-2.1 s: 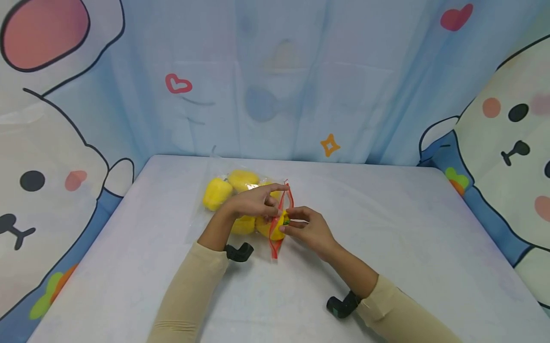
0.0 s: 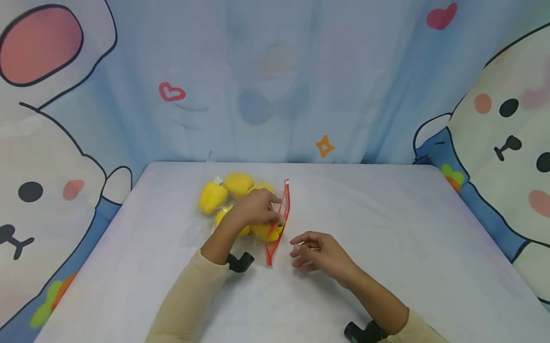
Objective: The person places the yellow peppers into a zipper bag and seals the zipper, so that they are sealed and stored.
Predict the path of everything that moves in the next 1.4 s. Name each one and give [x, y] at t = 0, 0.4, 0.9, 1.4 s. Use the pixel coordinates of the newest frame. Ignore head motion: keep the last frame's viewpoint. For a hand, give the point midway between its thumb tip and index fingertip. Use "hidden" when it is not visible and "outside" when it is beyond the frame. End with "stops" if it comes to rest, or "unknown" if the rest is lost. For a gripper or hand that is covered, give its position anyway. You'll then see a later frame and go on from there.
left hand: [297, 208] [299, 186] [303, 180] [303, 180]
right hand: [309, 244] [310, 240] [314, 232] [311, 204]

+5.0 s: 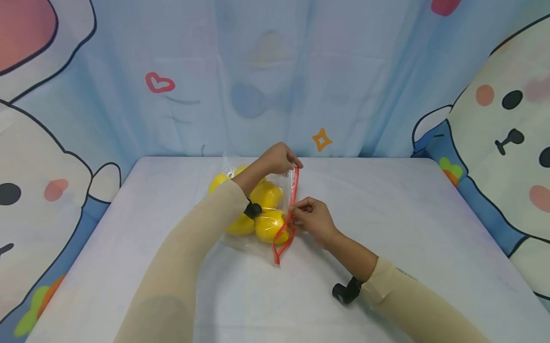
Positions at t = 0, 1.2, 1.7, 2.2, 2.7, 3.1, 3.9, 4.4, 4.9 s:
clear zipper bag with red seal: [253, 208] [254, 205] [259, 204] [262, 205] [262, 206] [261, 207] [262, 207] [264, 206] [265, 204]
yellow bell pepper: [272, 226] [272, 224] [280, 223] [282, 226] [282, 227] [282, 226] [282, 226] [283, 226] [288, 221]
left hand: [312, 168] [311, 163] [317, 158] [322, 159] [320, 162] [318, 161] [319, 158] [321, 159] [315, 158]
right hand: [306, 207] [306, 203] [311, 205] [315, 210] [312, 215] [313, 217] [316, 209] [317, 208] [318, 195]

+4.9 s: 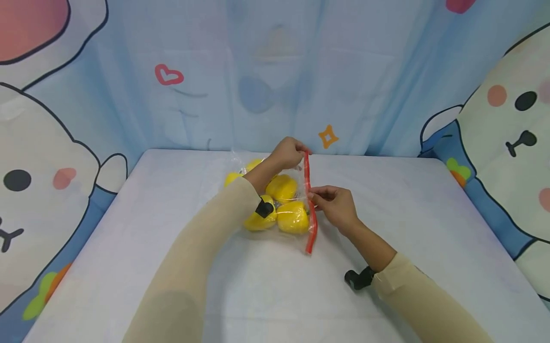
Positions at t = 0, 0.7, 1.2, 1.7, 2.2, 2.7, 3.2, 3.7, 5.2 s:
right hand: [323, 192] [325, 194] [322, 189] [324, 192] [324, 201] [323, 200] [323, 198] [322, 205] [324, 200]

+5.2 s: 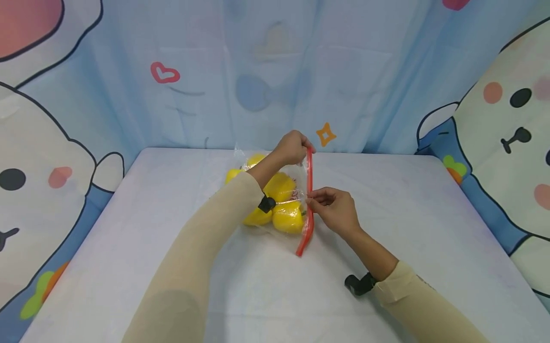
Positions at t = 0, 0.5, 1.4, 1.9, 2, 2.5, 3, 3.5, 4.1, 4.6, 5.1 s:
left hand: [324, 152] [333, 150] [336, 153] [334, 146] stops
right hand: [322, 198] [323, 199] [326, 200] [326, 204] [327, 204] [330, 203] [330, 206] [330, 208] [326, 212] [328, 209] [330, 205]

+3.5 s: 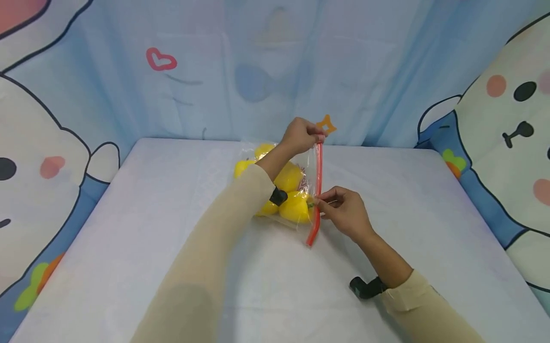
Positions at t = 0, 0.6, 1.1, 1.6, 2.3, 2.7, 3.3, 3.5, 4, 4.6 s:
left hand: [338, 138] [338, 138] [336, 136] [337, 136] [338, 138] [336, 136] [331, 133] [330, 133] [323, 131] [325, 134]

